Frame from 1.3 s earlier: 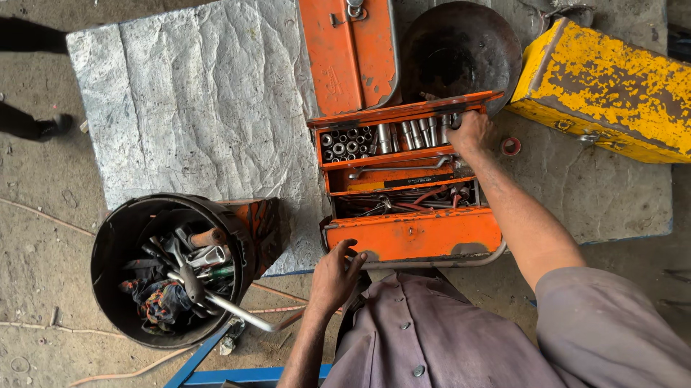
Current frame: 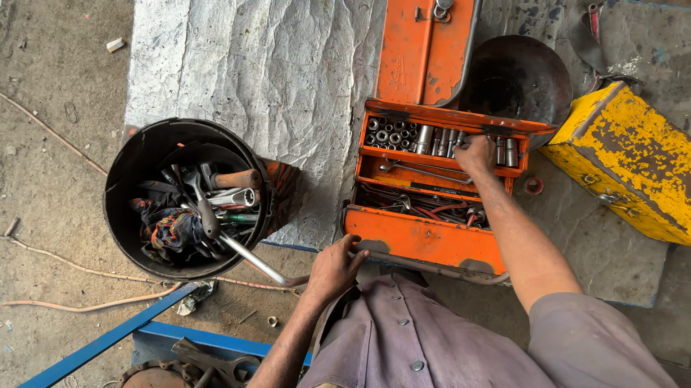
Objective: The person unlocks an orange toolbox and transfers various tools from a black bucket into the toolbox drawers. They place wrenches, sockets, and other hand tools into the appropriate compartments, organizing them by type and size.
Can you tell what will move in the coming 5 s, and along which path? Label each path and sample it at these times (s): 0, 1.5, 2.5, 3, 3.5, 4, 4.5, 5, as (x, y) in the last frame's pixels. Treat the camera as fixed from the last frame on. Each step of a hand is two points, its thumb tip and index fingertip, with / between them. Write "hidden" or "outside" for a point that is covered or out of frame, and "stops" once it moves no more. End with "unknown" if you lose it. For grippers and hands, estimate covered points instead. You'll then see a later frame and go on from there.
large steel socket: hidden (439, 143) (468, 204) (438, 217) (393, 228) (403, 225) (409, 221) (409, 221)
orange toolbox bolt-tray lid: (424, 239) (423, 236) (429, 265) (441, 272) stops
dark blue and orange rag: (173, 228) (173, 228) (173, 228) (173, 228) (173, 228) (173, 228) (173, 228) (127, 184)
left hand: (367, 253)/(355, 240) (371, 240)/(390, 210) (392, 237)/(383, 233) (376, 254)/(376, 253) (371, 263)/(373, 254) (322, 289)/(321, 279) (231, 235)/(195, 207) (148, 201)/(132, 189)
right hand: (454, 148)/(463, 141) (429, 146)/(433, 145) (453, 214)/(462, 201) (426, 230)/(431, 213) (389, 242)/(392, 222) (393, 244)/(395, 219) (359, 250)/(357, 232) (339, 239)/(336, 217)

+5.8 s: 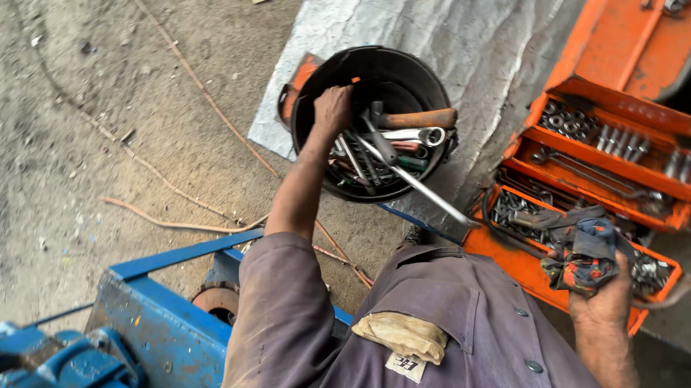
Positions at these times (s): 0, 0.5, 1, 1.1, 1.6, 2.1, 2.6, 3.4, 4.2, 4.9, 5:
dark blue and orange rag: (581, 250) (586, 268) (571, 262) (570, 267) (578, 282) (591, 272) (625, 241) (624, 239) (640, 240) (642, 230) (645, 232)
handful of chrome sockets: hidden hidden hidden hidden hidden (423, 73) (604, 174) (620, 165) hidden hidden hidden
left hand: (345, 101)/(346, 97) (340, 93)/(336, 87) (338, 100)/(337, 102) (342, 96)/(341, 102) (339, 88)/(337, 84) (430, 55)/(439, 53) (616, 154)/(618, 163) (620, 160)/(617, 162) (625, 178)/(617, 173) (469, 160)/(453, 136) (402, 166)/(381, 147)
right hand: (612, 249)/(585, 236) (612, 276)/(588, 258) (595, 259)/(568, 246) (597, 269)/(572, 254) (601, 287)/(580, 271) (604, 269)/(592, 262) (613, 241)/(633, 239) (607, 244)/(630, 240) (620, 245)/(647, 241) (642, 230)/(656, 230) (643, 229)/(651, 227)

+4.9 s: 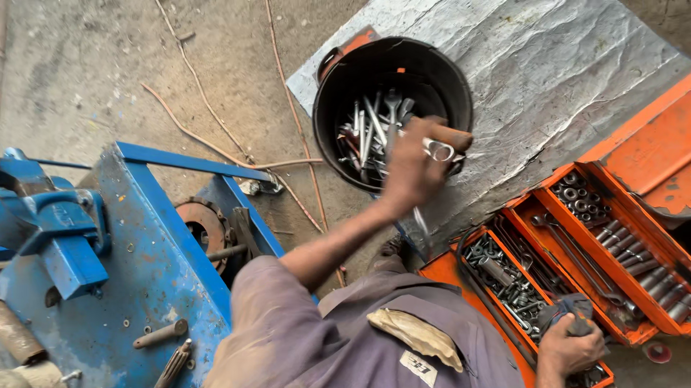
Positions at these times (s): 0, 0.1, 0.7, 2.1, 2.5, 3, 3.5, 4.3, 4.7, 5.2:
dark blue and orange rag: (567, 314) (568, 312) (456, 261) (524, 195) (551, 160) (468, 152) (470, 135) (491, 179) (465, 192) (462, 197)
long L-shaped steel wrench: (417, 216) (417, 216) (401, 200) (448, 140) (475, 119) (493, 114) (492, 108) (481, 115) stops
wooden-handled hammer: (445, 134) (445, 134) (445, 134) (445, 134) (445, 134) (445, 134) (453, 133) (487, 122) stops
green-handled screwdriver: (409, 162) (409, 162) (409, 162) (409, 162) (409, 162) (409, 162) (409, 162) (428, 164) (436, 149) (441, 164)
bunch of steel spanners: hidden hidden (392, 173) (392, 173) (392, 173) (392, 173) (392, 173) (404, 167) (412, 164) (405, 153)
left hand: (440, 155)/(436, 127) (388, 139)/(379, 115) (362, 145)/(359, 131) (392, 133)/(394, 131) (400, 126)/(401, 128) (401, 117)/(401, 122) (389, 122)/(388, 117) (407, 166)/(408, 168) (415, 156)/(421, 154) (423, 173)/(415, 174)
right hand: (569, 317)/(582, 324) (569, 313)/(578, 317) (450, 258)/(447, 248) (522, 191)/(524, 182) (568, 149)/(558, 138) (467, 162)/(488, 151) (469, 136)/(484, 139) (482, 179)/(495, 179) (454, 186)/(467, 187) (453, 188)/(459, 189)

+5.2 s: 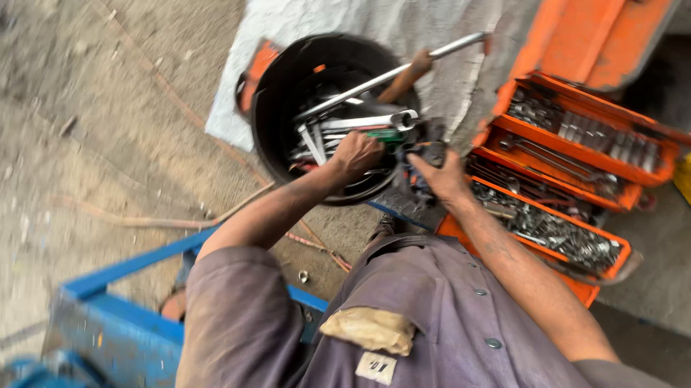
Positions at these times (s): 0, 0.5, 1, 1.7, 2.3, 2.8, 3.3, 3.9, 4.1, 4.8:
dark blue and orange rag: (419, 162) (424, 161) (487, 205) (602, 198) (582, 174) (571, 170) (597, 208) (568, 244) (566, 232) (598, 211)
large steel ring spanner: (373, 122) (383, 114) (409, 113) stops
green-handled screwdriver: (382, 135) (387, 126) (398, 126) (413, 126) stops
bunch of steel spanners: (343, 140) (354, 140) (376, 140) stops
long chrome socket: hidden hidden (516, 139) (646, 176) (614, 155) (597, 150) (617, 159) (617, 159) (617, 159) hidden
small chrome socket: hidden hidden hidden (555, 172) (560, 139) (542, 132) hidden hidden hidden hidden
left hand: (370, 150)/(363, 154) (370, 140)/(374, 139) (492, 142)/(497, 132) (568, 160)/(565, 157) (567, 149)/(559, 135) (547, 139)/(536, 120) (544, 137)/(538, 134) (544, 135)/(537, 137) (526, 137)/(525, 142) (552, 171)/(555, 149)
right hand: (407, 158)/(412, 155) (419, 154)/(424, 158) (496, 192)/(486, 175) (623, 178)/(616, 188) (594, 158)/(604, 172) (578, 154)/(596, 161) (620, 190)/(617, 192) (586, 223)/(580, 225) (584, 214)/(578, 215) (628, 190)/(603, 188)

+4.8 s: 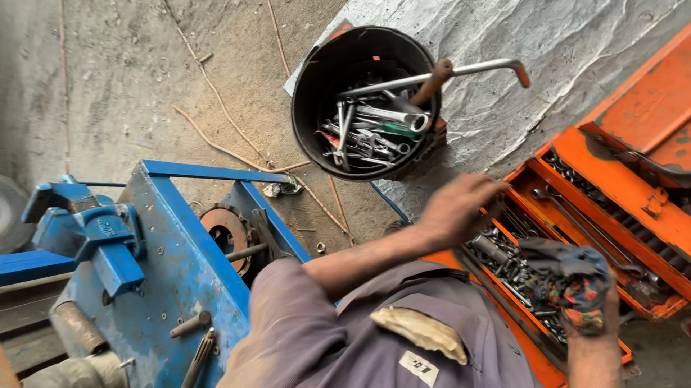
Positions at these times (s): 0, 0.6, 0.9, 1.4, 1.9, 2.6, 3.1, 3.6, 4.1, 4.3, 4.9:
dark blue and orange rag: (567, 278) (395, 220) (368, 209) (361, 212) hidden hidden hidden (352, 241) (352, 241) (352, 241) (397, 299)
large steel ring spanner: (394, 116) (394, 116) (394, 116) (413, 132) (408, 135) (432, 140) (437, 136) (436, 136) (398, 131) stops
green-handled screwdriver: (397, 129) (397, 129) (410, 151) (407, 150) (405, 153) (426, 155) (432, 155) (432, 152) (400, 144) stops
bunch of steel spanners: (373, 142) (373, 142) (370, 151) (388, 142) (386, 142) (401, 138) (405, 135) (406, 136) (369, 154) stops
thick chrome socket: hidden hidden hidden hidden hidden hidden hidden (372, 175) (396, 203) (407, 212) (458, 267)
slim chrome socket: hidden hidden hidden hidden hidden hidden hidden (360, 178) (387, 189) (398, 198) (424, 223)
left hand: (495, 208)/(502, 187) (371, 166)/(394, 148) (385, 174)/(392, 164) (365, 153)/(387, 137) (363, 151)/(381, 131) (381, 150)/(398, 126) (385, 147)/(406, 130) (386, 152)/(401, 125) (381, 159)/(400, 164) (390, 201)/(411, 191) (427, 217)/(445, 213)
right hand: (601, 264)/(577, 254) (413, 215)/(429, 204) (386, 192)/(427, 187) (386, 192)/(426, 188) (371, 180)/(381, 177) (397, 167)/(402, 162) (404, 172)/(414, 169) (353, 199)/(381, 198) (372, 205)/(384, 215) (385, 215)/(394, 226) (435, 266)/(438, 255)

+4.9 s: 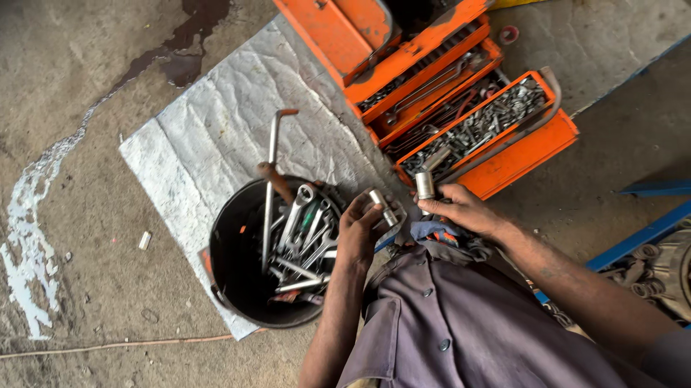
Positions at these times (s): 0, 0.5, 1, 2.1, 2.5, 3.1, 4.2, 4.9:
orange toolbox socket-tray lid: (419, 48) (419, 48) (417, 38) (402, 54) stops
dark blue and orange rag: (448, 239) (528, 153) (546, 109) (452, 69) (436, 89) (444, 82) (462, 160) (459, 210)
thick chrome socket: (424, 186) (515, 99) (526, 61) (434, 42) (412, 67) (414, 74) stops
slim chrome socket: (383, 208) (418, 117) (409, 80) (407, 89) (401, 80) stops
left hand: (379, 205)/(378, 191) (424, 118)/(426, 121) (396, 72)/(397, 65) (395, 105)/(398, 86) (404, 107)/(405, 93) (403, 123)/(398, 108) (428, 233)/(412, 224) (332, 269)/(318, 258)
right hand: (423, 205)/(417, 204) (506, 137)/(493, 144) (517, 105)/(514, 111) (428, 74)/(436, 73) (411, 92)/(412, 84) (429, 78)/(425, 78) (460, 127)/(452, 136) (459, 174)/(454, 179)

